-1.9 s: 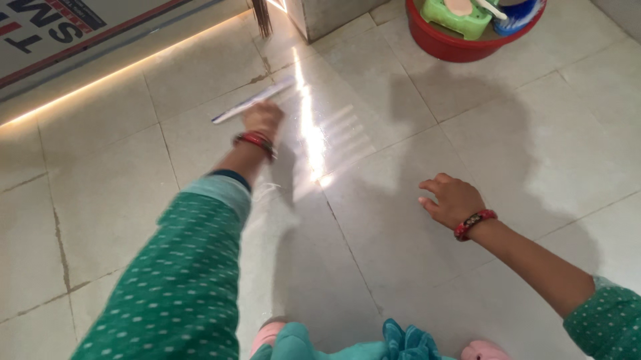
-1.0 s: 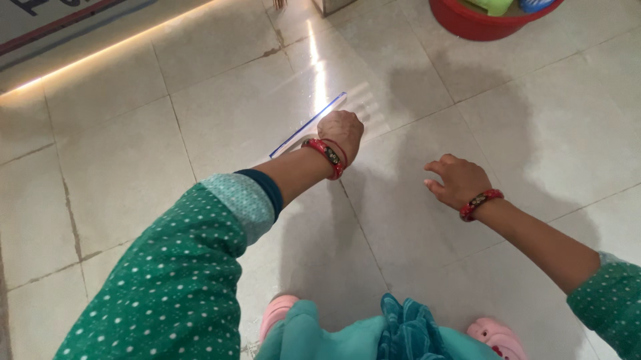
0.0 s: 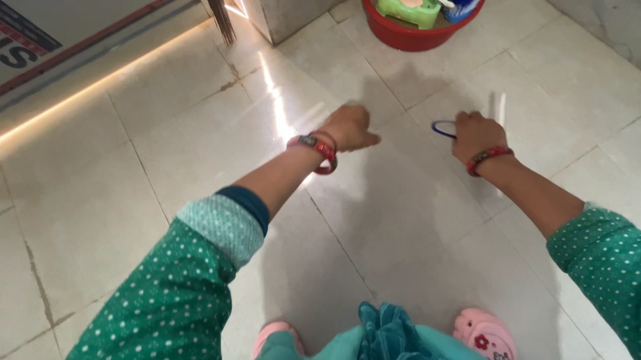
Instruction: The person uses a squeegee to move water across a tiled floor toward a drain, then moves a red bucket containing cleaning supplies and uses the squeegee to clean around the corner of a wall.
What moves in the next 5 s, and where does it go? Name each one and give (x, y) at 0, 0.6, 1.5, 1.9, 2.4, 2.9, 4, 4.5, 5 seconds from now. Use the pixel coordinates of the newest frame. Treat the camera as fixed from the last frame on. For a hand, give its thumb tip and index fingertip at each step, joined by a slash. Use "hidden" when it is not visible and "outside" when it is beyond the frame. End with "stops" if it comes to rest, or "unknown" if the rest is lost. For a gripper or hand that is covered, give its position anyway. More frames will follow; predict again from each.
white and blue squeegee: (483, 134) (316, 148) (336, 169) (325, 165) (347, 218) (295, 154) (277, 165) (278, 226) (268, 210)
left hand: (378, 139)/(359, 137) (298, 120)/(285, 113) (269, 150)/(258, 150) (252, 152)/(244, 154) (264, 159)/(254, 159) (231, 157)/(215, 149) (222, 157)/(208, 148) (215, 158)/(206, 154) (190, 151)/(187, 156)
right hand: (454, 137)/(462, 128) (304, 139)/(299, 130) (297, 146)/(317, 141) (286, 145)/(315, 137) (304, 203)/(332, 192) (253, 128)/(281, 121) (241, 145)/(270, 134) (231, 201)/(261, 188) unknown

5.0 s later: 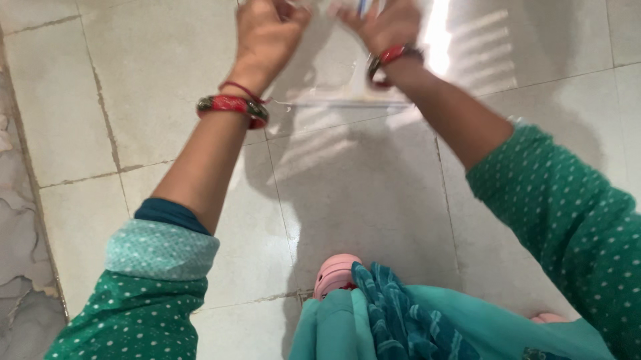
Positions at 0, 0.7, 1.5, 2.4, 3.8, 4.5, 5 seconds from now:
white and blue squeegee: (358, 121) (350, 90) (484, 157) outside outside (508, 95) outside
left hand: (303, 11)/(294, 17) (304, 22)/(293, 15) (400, 62)/(386, 48) (426, 70)/(414, 57) (488, 69)/(479, 51) (507, 81)/(497, 31) (581, 112)/(579, 57)

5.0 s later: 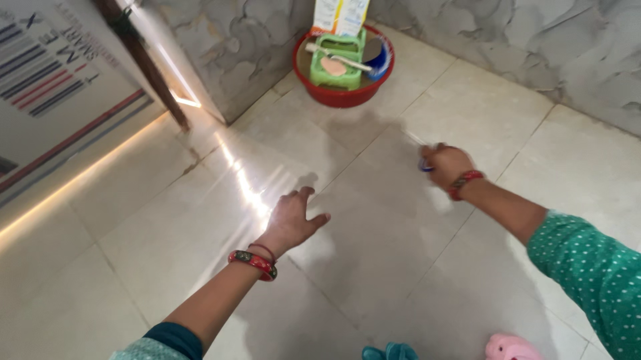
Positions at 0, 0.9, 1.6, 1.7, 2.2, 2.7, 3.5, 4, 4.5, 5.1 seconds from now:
white and blue squeegee: (437, 160) (372, 158) (495, 124) (480, 126) (371, 174) (552, 130) (367, 168) (540, 130) (374, 164) (472, 123)
left hand: (328, 217)/(310, 190) (357, 176)/(340, 158) (365, 181)/(348, 148) (363, 182)/(346, 150) (370, 161)/(360, 143) (343, 166)/(337, 144) (347, 156)/(336, 140) (340, 158)/(330, 140) (324, 162)/(314, 147) (341, 147)/(334, 130)
right hand: (435, 168)/(426, 159) (353, 166)/(350, 151) (467, 127)/(469, 122) (452, 128)/(453, 123) (368, 186)/(361, 180) (529, 132)/(533, 123) (363, 176)/(353, 169) (520, 125)/(523, 118) (363, 176)/(362, 172) (470, 133)/(465, 120)

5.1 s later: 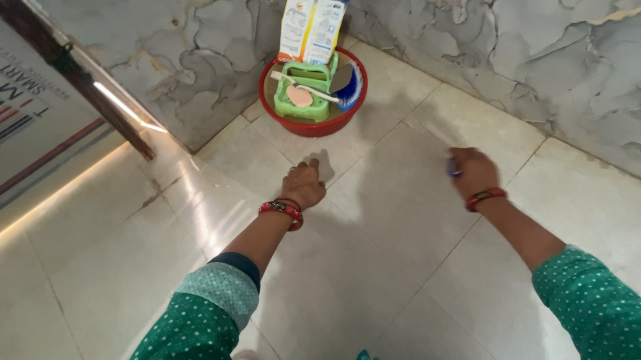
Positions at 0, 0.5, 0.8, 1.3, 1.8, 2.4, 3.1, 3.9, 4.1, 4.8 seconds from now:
white and blue squeegee: (459, 155) (442, 152) (339, 185) (396, 145) (461, 130) (471, 72) (427, 96) (306, 171) stops
red tub of cleaning supplies: (312, 92) (312, 92) (312, 92) (312, 92) (312, 92) (312, 92) (312, 92) (312, 92) (312, 92) (331, 81)
white, yellow and blue detergent packet: (311, 29) (311, 29) (311, 29) (311, 29) (311, 29) (311, 29) (311, 29) (311, 29) (311, 29) (324, 12)
left hand: (321, 185)/(314, 166) (327, 188)/(325, 168) (317, 178)/(314, 160) (324, 172)/(321, 146) (337, 152)/(335, 126) (356, 125)/(355, 98) (332, 143)/(326, 121) (290, 146)/(277, 138) (307, 147)/(294, 136) (324, 130)/(306, 128)
right hand: (456, 166)/(451, 152) (424, 156)/(428, 153) (335, 209)/(336, 198) (401, 154)/(397, 147) (466, 139)/(459, 128) (462, 87)/(459, 73) (416, 119)/(418, 109) (276, 186)/(289, 160) (317, 136)/(332, 138) (395, 88)/(369, 110)

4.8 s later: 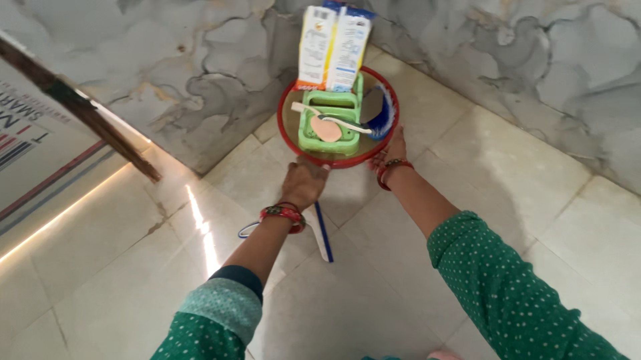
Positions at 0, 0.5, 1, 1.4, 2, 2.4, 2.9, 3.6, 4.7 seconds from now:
white and blue squeegee: (306, 220) (306, 220) (306, 220) (306, 220) (312, 229) (310, 223) (322, 223) (364, 153) (340, 170)
red tub of cleaning supplies: (339, 117) (414, 164) (534, 189) stops
white, yellow and blue detergent packet: (334, 48) (386, 105) (513, 126) (501, 121) (526, 137) stops
left hand: (329, 168)/(310, 162) (356, 146)/(352, 162) (487, 152)/(482, 166) (390, 150)/(374, 162) (280, 245)/(269, 225) (280, 251)/(278, 224) (295, 243)/(285, 233) (362, 178)/(360, 163) (311, 159)/(304, 151)
right hand: (404, 122)/(376, 143) (505, 150)/(474, 166) (639, 168)/(624, 191) (527, 87)/(535, 97) (314, 214)/(317, 205) (310, 223)/(312, 216) (326, 217)/(336, 218) (362, 151)/(369, 154) (328, 184)/(337, 184)

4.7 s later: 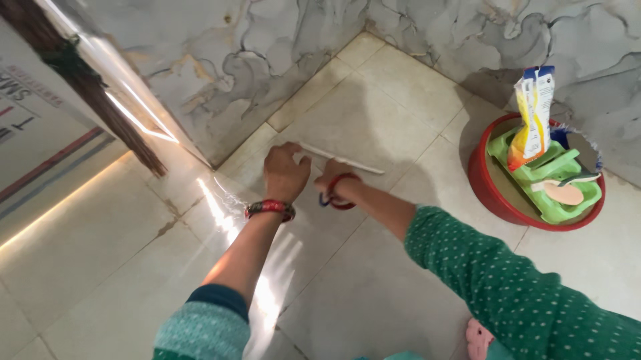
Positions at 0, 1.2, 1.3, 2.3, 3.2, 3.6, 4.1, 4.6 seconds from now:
white and blue squeegee: (338, 168) (421, 81) (418, 76) (290, 163) (380, 135) (246, 222) (296, 135) (335, 165)
left hand: (306, 158)/(297, 150) (322, 151)/(310, 135) (309, 150)/(298, 134) (246, 204)/(224, 181) (236, 223)/(221, 198) (208, 230)/(192, 209) (187, 224)/(169, 215) (224, 227)/(204, 212)
right hand: (323, 182)/(332, 182) (414, 78)/(421, 83) (409, 78)/(415, 84) (269, 174)/(278, 166) (354, 151)/(364, 159) (232, 244)/(248, 249) (284, 140)/(293, 143) (309, 186)/(320, 185)

